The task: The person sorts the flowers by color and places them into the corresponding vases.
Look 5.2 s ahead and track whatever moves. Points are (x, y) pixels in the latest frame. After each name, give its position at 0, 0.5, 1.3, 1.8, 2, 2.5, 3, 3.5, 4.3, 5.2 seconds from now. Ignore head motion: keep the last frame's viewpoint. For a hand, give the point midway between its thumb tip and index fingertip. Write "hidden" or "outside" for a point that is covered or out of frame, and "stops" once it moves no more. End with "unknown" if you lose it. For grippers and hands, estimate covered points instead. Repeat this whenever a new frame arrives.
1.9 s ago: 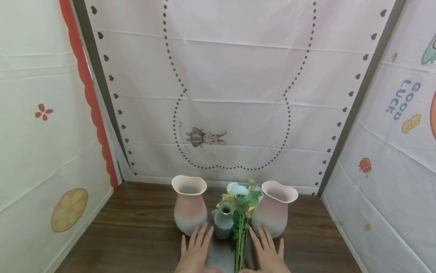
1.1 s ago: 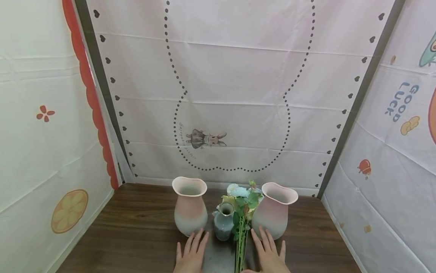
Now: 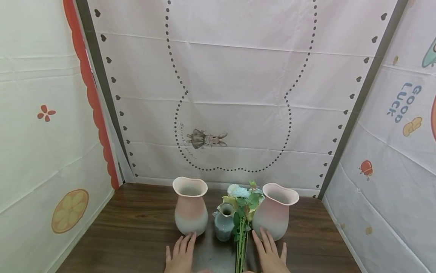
left hand: (195, 248) (186, 240) (173, 219) (176, 211) (176, 209) (177, 206) (178, 201) stops

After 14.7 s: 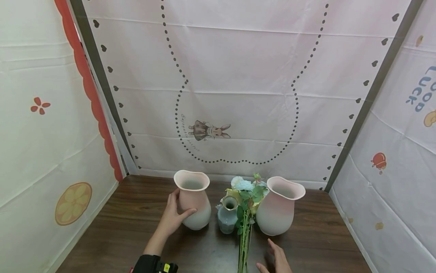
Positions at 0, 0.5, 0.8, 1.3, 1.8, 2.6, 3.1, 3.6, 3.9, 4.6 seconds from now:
right hand: (252, 248) (250, 247) (248, 247) (244, 245) (240, 245) (239, 244) (239, 244) (238, 234) (236, 233) (233, 236)

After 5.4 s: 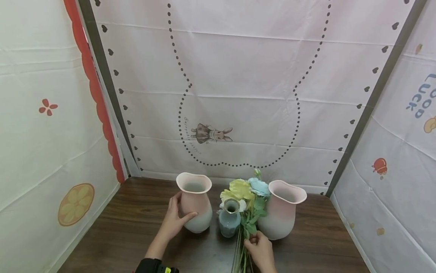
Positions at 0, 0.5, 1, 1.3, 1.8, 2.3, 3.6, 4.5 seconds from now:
light blue artificial flower stem: (256, 210) (254, 211) (254, 211) (255, 210) (256, 207) (254, 207) (267, 194) (288, 170)
right hand: (238, 237) (236, 235) (236, 233) (237, 233) (238, 232) (239, 232) (249, 216) (266, 194)

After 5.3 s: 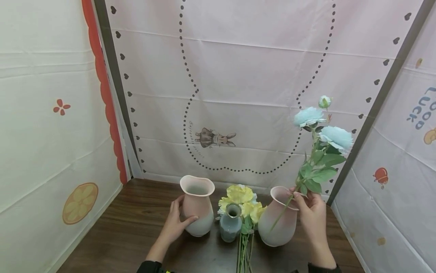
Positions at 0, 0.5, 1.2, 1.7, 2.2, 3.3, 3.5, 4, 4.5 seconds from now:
light blue artificial flower stem: (314, 165) (324, 163) (318, 168) (329, 157) (336, 151) (340, 153) (331, 158) (322, 165) (321, 167)
right hand: (286, 186) (292, 183) (291, 189) (295, 180) (299, 173) (304, 177) (300, 179) (294, 185) (292, 185)

